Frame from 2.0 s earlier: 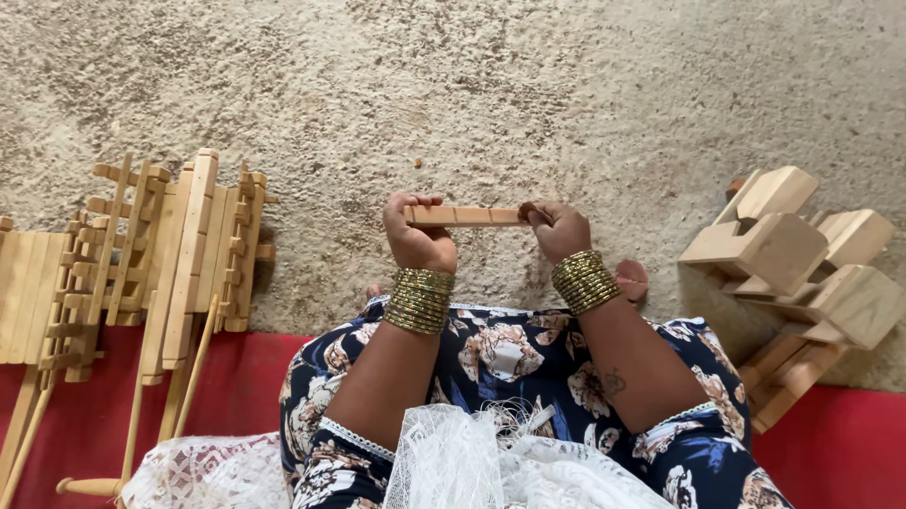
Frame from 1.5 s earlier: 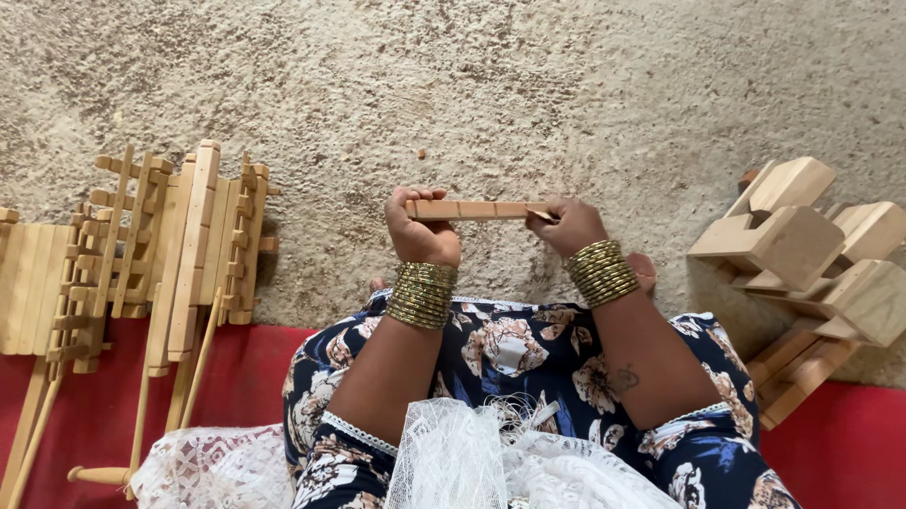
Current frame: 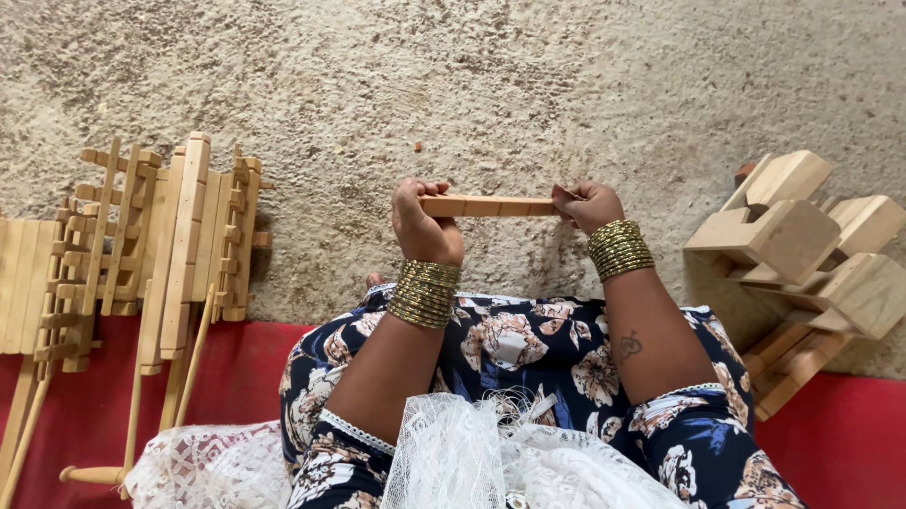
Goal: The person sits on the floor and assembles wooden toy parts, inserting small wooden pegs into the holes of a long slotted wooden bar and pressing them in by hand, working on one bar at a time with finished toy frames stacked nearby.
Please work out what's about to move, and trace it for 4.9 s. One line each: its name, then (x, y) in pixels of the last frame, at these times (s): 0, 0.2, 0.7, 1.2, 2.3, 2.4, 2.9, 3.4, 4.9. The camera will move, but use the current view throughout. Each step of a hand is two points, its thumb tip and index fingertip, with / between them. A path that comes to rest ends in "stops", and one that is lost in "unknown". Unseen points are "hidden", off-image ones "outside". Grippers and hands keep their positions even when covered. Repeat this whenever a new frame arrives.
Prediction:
small reddish sandpaper piece: (563, 197) (562, 208) (580, 192) (582, 198) (589, 186) (585, 189) (578, 208) (586, 188) (548, 189)
left hand: (407, 182)/(416, 193) (395, 178)/(407, 192) (402, 183)/(407, 181) (413, 194)/(404, 194) (422, 198)/(416, 193) (423, 198)/(417, 193) (427, 199)/(421, 195) (434, 200)/(424, 195) (436, 199)/(428, 193)
right hand: (553, 193)/(560, 206) (551, 223)/(555, 222) (572, 200)/(579, 197) (576, 203)/(583, 202) (582, 189)/(592, 199) (578, 188)/(588, 198) (581, 208)/(587, 212) (586, 194)/(586, 193) (550, 190)/(553, 198)

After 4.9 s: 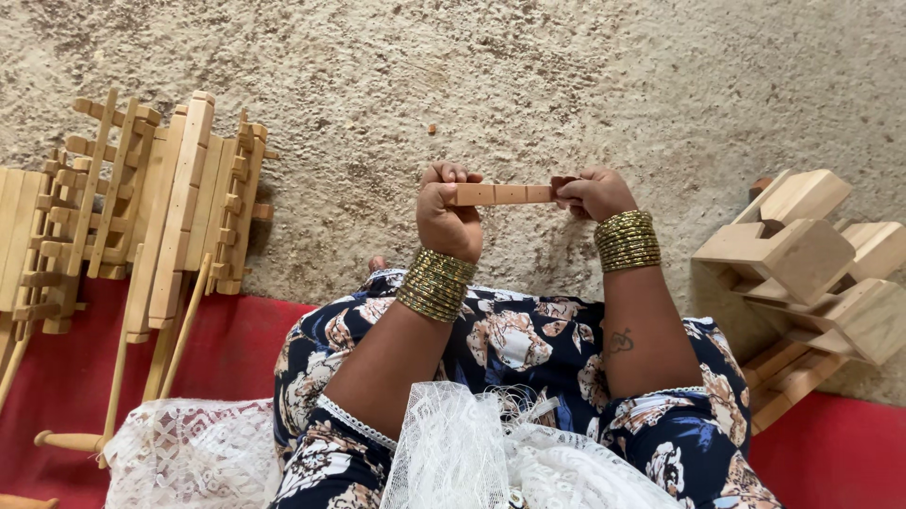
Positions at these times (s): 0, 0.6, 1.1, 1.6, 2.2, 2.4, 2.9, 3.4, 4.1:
long slotted wooden bar: (518, 194) (516, 194) (510, 195) (498, 194) (519, 193) (506, 193) (511, 184) (496, 184) (503, 187)
small reddish sandpaper piece: (562, 187) (558, 183) (536, 198) (523, 190) (528, 176) (530, 170) hidden hidden hidden
left hand: (452, 189)/(444, 181) (453, 187)/(446, 179) (452, 187)/(447, 178) (456, 186)/(451, 178) (464, 190)/(457, 177) (465, 185)/(459, 178) (434, 156)/(450, 151) (403, 155)/(408, 155) (422, 190)/(426, 193)
right hand: (563, 188)/(566, 196) (556, 189)/(557, 196) (532, 206)/(533, 220) (528, 183)/(527, 185) (510, 217)/(500, 214) (531, 175)/(530, 178) (518, 188)/(504, 163) (573, 195)/(576, 168) (533, 189)/(519, 159)

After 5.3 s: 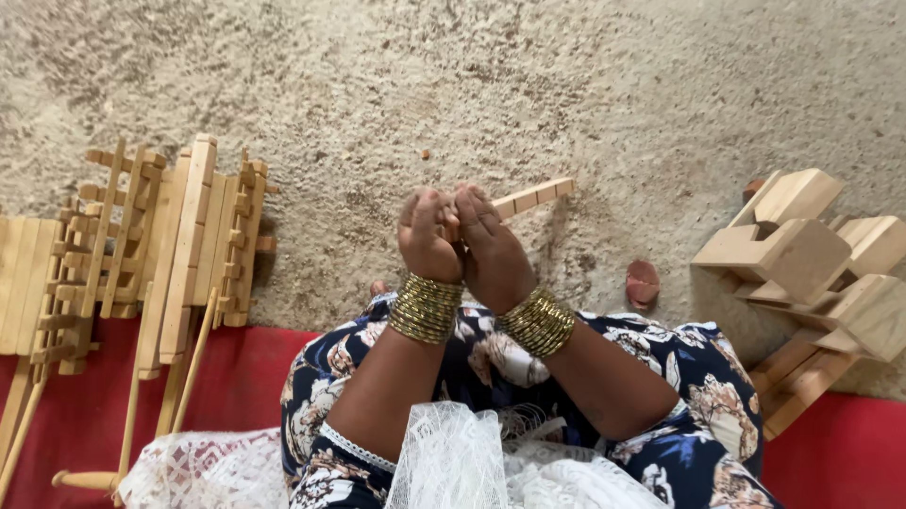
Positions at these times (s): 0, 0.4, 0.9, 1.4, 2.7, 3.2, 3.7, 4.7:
long slotted wooden bar: (511, 205) (500, 200) (495, 193) (506, 198) (516, 214) (527, 217) stops
left hand: (429, 192)/(433, 208) (382, 186)/(403, 204) (383, 185)/(397, 192) (453, 196)/(442, 192) (496, 226)/(484, 227) (492, 231)/(483, 228) (494, 231)/(484, 230) (483, 227)/(477, 225)
right hand: (480, 226)/(465, 197) (551, 210)/(545, 164) (469, 226)/(451, 203) (564, 190)/(566, 175) (540, 216)/(519, 189) (561, 208)/(540, 179) (555, 195)/(551, 179) (546, 191)/(539, 178)

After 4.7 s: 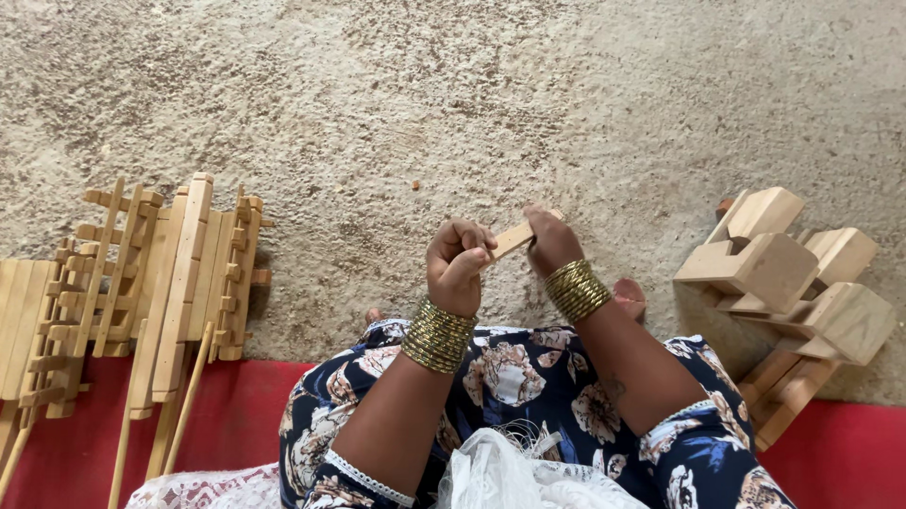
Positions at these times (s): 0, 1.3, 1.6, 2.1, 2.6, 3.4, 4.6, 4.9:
long slotted wooden bar: (515, 236) (500, 224) (479, 218) (490, 228) (490, 227) (496, 233) stops
small reddish sandpaper piece: hidden hidden hidden hidden hidden (549, 226) (521, 236) (516, 235)
left hand: (476, 251)/(470, 250) (441, 207)/(451, 206) (413, 207)/(423, 207) (417, 211)/(428, 213) (409, 214)/(422, 217) (434, 226)/(428, 220) (438, 225)/(438, 221) (439, 227)/(440, 224)
right hand: (532, 217)/(525, 205) (552, 228)/(550, 219) (525, 227)/(506, 213) (556, 228)/(542, 210) (549, 239)/(533, 227) (561, 226)/(548, 211) (532, 231)/(525, 225) (520, 226)/(516, 224)

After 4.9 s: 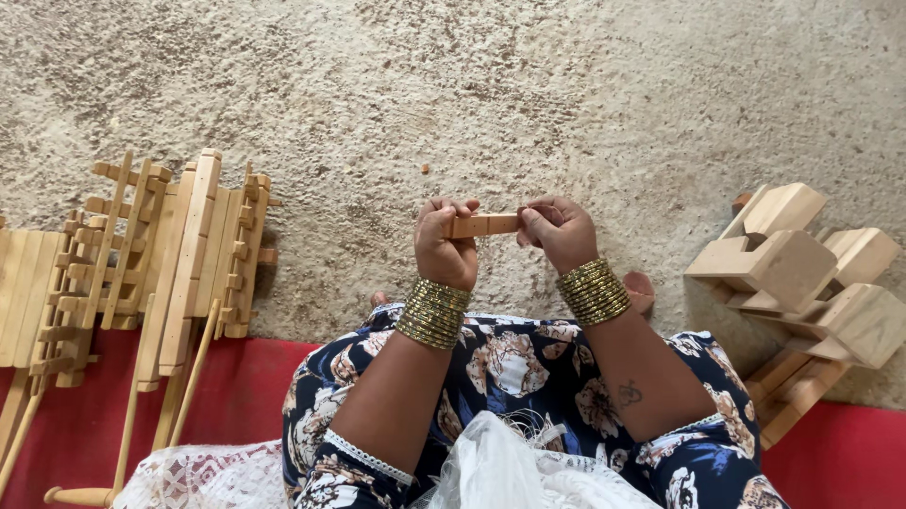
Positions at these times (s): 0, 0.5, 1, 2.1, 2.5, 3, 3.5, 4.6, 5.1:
long slotted wooden bar: (500, 223) (501, 224) (499, 223) (499, 220) (504, 222) (516, 225) (504, 222) (445, 196) (423, 176)
small reddish sandpaper piece: (524, 222) (531, 223) (524, 225) (537, 204) hidden hidden hidden hidden hidden
left hand: (446, 211)/(447, 208) (445, 211)/(448, 208) (445, 211)/(445, 208) (445, 205)/(443, 208) (428, 211)/(420, 207) (443, 216)/(443, 217) (438, 214)/(439, 198) (431, 185)/(466, 176) (422, 192)/(449, 185)
right hand: (528, 213)/(524, 211) (534, 212)/(534, 216) (523, 227)/(525, 235) (537, 202)/(527, 188) (548, 221)/(540, 193) (498, 222)/(477, 209) (564, 192)/(544, 200) (566, 212)/(556, 224) (538, 217)/(508, 244)

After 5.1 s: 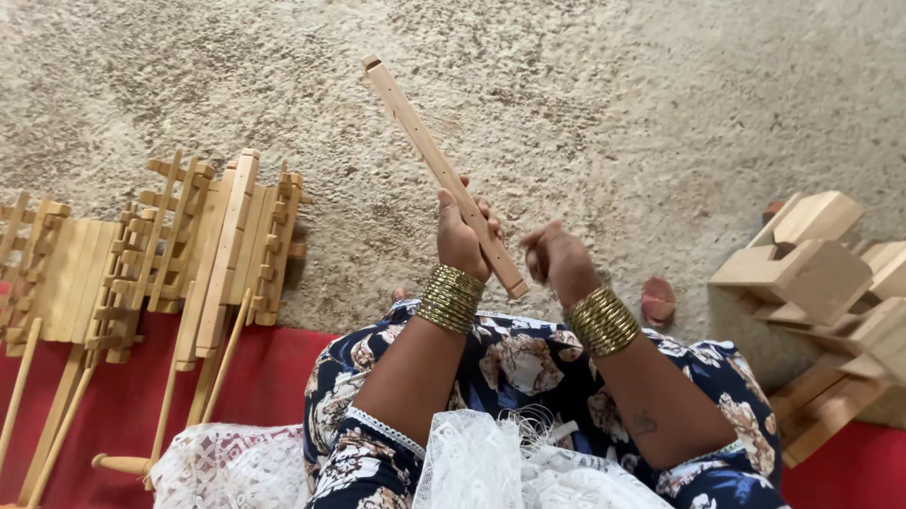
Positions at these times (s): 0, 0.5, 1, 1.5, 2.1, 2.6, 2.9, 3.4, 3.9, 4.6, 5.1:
long slotted wooden bar: (444, 177) (434, 173) (544, 208) (550, 226) (550, 228) (657, 236) (617, 190) (638, 226) (557, 155) (418, 161) (447, 160)
small reddish sandpaper piece: hidden hidden hidden hidden hidden (716, 194) (612, 195) (662, 193) (593, 225) (496, 270) (493, 280)
left hand: (442, 192)/(469, 186) (429, 189)/(450, 186) (526, 227)/(549, 226) (541, 240)/(553, 257) (544, 242)/(551, 256) (567, 295)/(577, 285) (551, 256)/(564, 254) (569, 274)/(584, 293) (520, 216)/(528, 227) (417, 176)/(445, 166) (443, 181)/(473, 179)
right hand: (555, 219)/(525, 245) (496, 275)/(496, 240) (539, 223)/(568, 180) (544, 218)/(560, 179) (548, 215)/(581, 187) (758, 171)/(721, 176) (611, 181)/(600, 188) (698, 170)/(663, 177) (533, 216)/(545, 196) (485, 286)/(491, 277) (475, 303)/(471, 274)

